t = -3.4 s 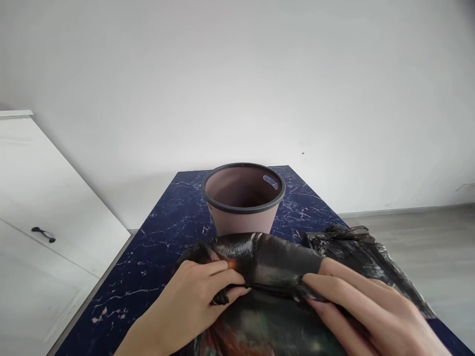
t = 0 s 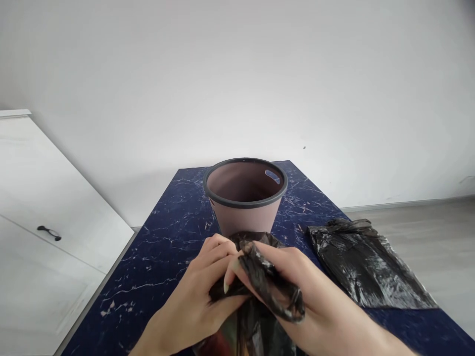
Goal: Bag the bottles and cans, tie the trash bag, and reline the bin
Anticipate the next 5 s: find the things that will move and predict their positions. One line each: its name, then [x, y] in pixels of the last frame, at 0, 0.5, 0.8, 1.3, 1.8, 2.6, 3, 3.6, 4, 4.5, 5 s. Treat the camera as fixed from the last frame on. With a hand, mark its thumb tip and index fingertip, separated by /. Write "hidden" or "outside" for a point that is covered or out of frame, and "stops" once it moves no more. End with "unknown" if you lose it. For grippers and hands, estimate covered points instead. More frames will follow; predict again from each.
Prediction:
filled black trash bag: [249, 311] [250, 303] [254, 296] [257, 301] [253, 306] [249, 301] [249, 306] [262, 303] [258, 303] stops
left hand: [249, 284]/[240, 294] [195, 239]/[192, 277] [237, 268]/[229, 280] [272, 272]/[253, 279] unknown
right hand: [248, 283]/[240, 305] [287, 233]/[276, 264] [297, 222]/[284, 253] [240, 240]/[223, 264] [265, 303]/[249, 259] [281, 235]/[280, 276] [271, 240]/[254, 246] [248, 244]/[234, 255] [280, 244]/[254, 248] [275, 275]/[257, 274] [274, 262]/[251, 249]

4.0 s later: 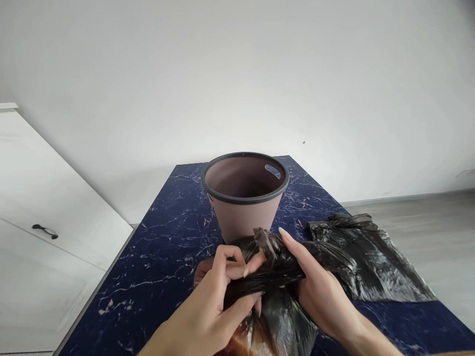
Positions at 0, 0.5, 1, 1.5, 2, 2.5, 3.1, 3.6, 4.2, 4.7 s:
filled black trash bag: [260, 302] [257, 302] [256, 303] [255, 301] [255, 297] [243, 300] [301, 308] [308, 225] [312, 185] [310, 186]
left hand: [252, 288]/[249, 270] [248, 261]/[237, 261] [255, 252]/[261, 241] [225, 247]/[223, 246] [207, 255]/[203, 250] [202, 249]/[205, 245] [214, 230]/[217, 223] [193, 214]/[186, 210] [206, 218]/[204, 219] [208, 218]/[208, 220]
right hand: [282, 241]/[255, 245] [277, 273]/[258, 271] [276, 259]/[252, 247] [294, 307]/[265, 275] [320, 325]/[295, 287] [269, 292]/[254, 283] [363, 304]/[342, 298] unknown

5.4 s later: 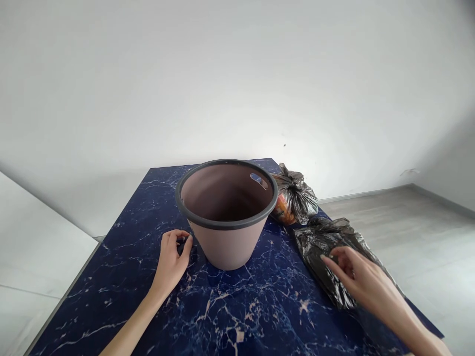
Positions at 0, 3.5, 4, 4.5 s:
empty black bin liner: [338, 259] hidden [309, 343] [306, 340]

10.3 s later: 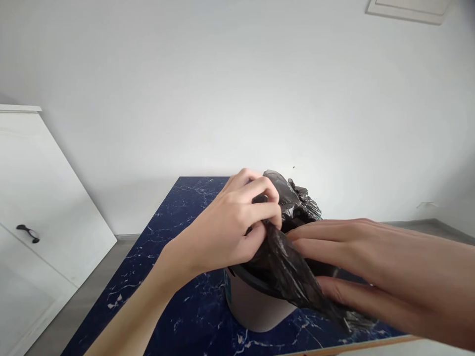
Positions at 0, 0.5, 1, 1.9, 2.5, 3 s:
empty black bin liner: [286, 259] [264, 250] [282, 252] [289, 263] [285, 253] [282, 261]
left hand: [257, 214]/[276, 239] [182, 247]/[191, 261] [182, 196]/[189, 199] [220, 198]/[219, 197] [266, 276]/[260, 209] [270, 313]/[242, 200]

